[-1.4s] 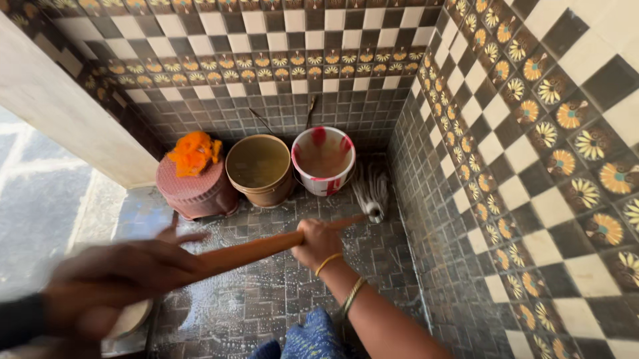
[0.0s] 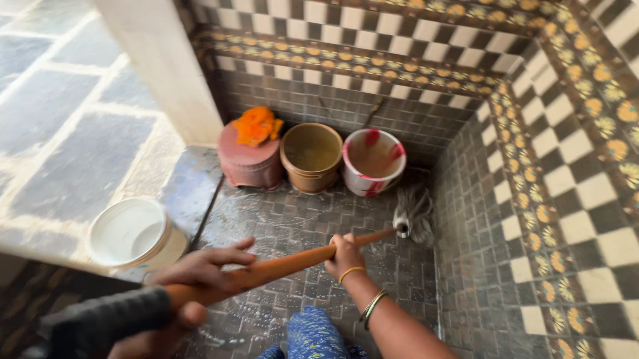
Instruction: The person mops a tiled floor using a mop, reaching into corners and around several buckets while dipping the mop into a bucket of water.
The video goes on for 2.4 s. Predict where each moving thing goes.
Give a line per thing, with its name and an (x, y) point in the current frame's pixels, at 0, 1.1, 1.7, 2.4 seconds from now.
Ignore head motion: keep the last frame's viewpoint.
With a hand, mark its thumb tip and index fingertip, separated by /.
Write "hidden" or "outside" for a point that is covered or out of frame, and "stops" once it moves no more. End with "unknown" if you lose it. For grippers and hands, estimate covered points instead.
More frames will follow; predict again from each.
string mop with orange handle: (321, 254) outside outside outside
left hand: (197, 322)/(231, 296) outside outside outside
right hand: (328, 259)/(331, 247) (132, 350)/(138, 332) outside/(312, 348) (127, 352)/(121, 337)

